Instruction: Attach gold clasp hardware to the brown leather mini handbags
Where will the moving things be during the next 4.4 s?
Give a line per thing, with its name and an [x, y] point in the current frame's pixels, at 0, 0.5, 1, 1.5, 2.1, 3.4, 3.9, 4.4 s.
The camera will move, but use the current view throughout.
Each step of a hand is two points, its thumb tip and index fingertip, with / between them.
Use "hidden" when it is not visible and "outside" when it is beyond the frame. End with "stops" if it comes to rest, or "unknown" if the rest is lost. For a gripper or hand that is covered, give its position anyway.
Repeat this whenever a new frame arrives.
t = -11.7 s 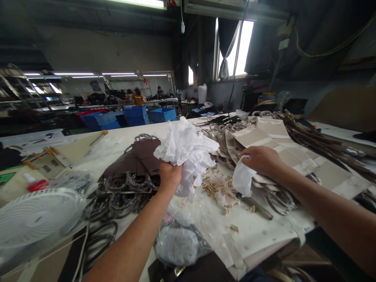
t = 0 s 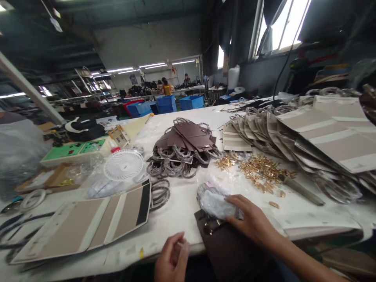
clear plastic bag: [216, 202] [227, 201] [253, 165] [199, 183] [188, 176] stops
white tissue wrapping sheets: hidden hidden hidden [272, 195] [257, 181] [261, 161] [266, 150] [267, 158]
tissue-wrapped hardware packet: hidden hidden hidden hidden hidden [274, 185] [273, 180] [269, 171]
left hand: [186, 242]/[183, 235] [205, 181]/[205, 189] [238, 131]/[234, 138] [183, 144]/[179, 150] [263, 179]/[260, 179] [264, 158]/[258, 161] [277, 194]/[262, 183] [272, 170]/[264, 167]
right hand: [229, 214]/[224, 201] [253, 188]/[251, 186] [266, 183]/[258, 181] [279, 178]/[271, 176] [260, 161]/[254, 160] [276, 153]/[272, 158] [283, 137]/[282, 141] [280, 144]/[281, 150]

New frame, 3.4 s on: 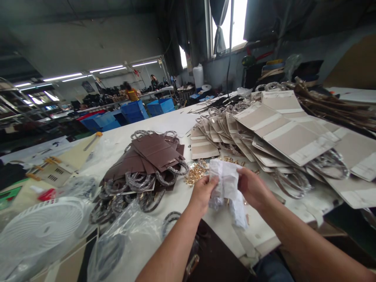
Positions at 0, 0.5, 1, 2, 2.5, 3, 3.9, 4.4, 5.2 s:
white tissue wrapping sheets: [224, 179] [227, 164] [230, 173] [237, 176] [234, 169] [231, 169] [231, 161] [236, 156] [223, 172]
tissue-wrapped hardware packet: [239, 211] [239, 201] [231, 197] hidden hidden hidden hidden hidden hidden
pink paper label: [212, 190] [212, 190] [212, 190] [212, 190] [212, 189] [209, 185] [191, 182] [199, 208] [199, 208]
left hand: [224, 180]/[222, 179] [246, 215]/[231, 202] [235, 191]/[229, 186] [251, 188]/[252, 177] [207, 190]/[206, 185] [207, 184]/[206, 188] [189, 185]/[186, 187] [183, 192]/[177, 182] [213, 180]/[215, 183]
right hand: [236, 171]/[234, 175] [239, 150]/[240, 153] [238, 158]/[241, 163] [244, 177]/[246, 175] [228, 157]/[232, 160] [229, 153]/[233, 157] [231, 142]/[234, 145] [238, 135]/[240, 137] [220, 186]/[220, 176]

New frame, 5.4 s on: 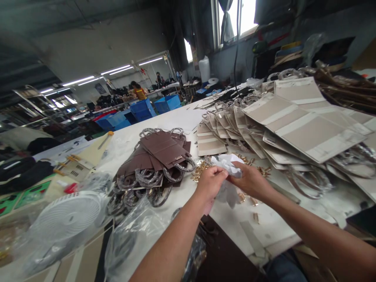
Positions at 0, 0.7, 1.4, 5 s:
white tissue wrapping sheets: [228, 168] [238, 160] [237, 156] hidden
left hand: [228, 172]/[228, 176] [236, 202]/[232, 199] [211, 194]/[216, 186] unknown
right hand: [227, 175]/[226, 171] [238, 151]/[241, 148] [242, 143]/[242, 141] unknown

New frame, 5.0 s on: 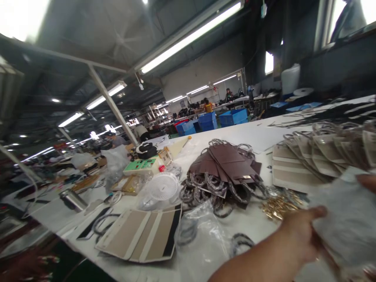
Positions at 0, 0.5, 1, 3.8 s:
white tissue wrapping sheets: hidden hidden [360, 176] [301, 146]

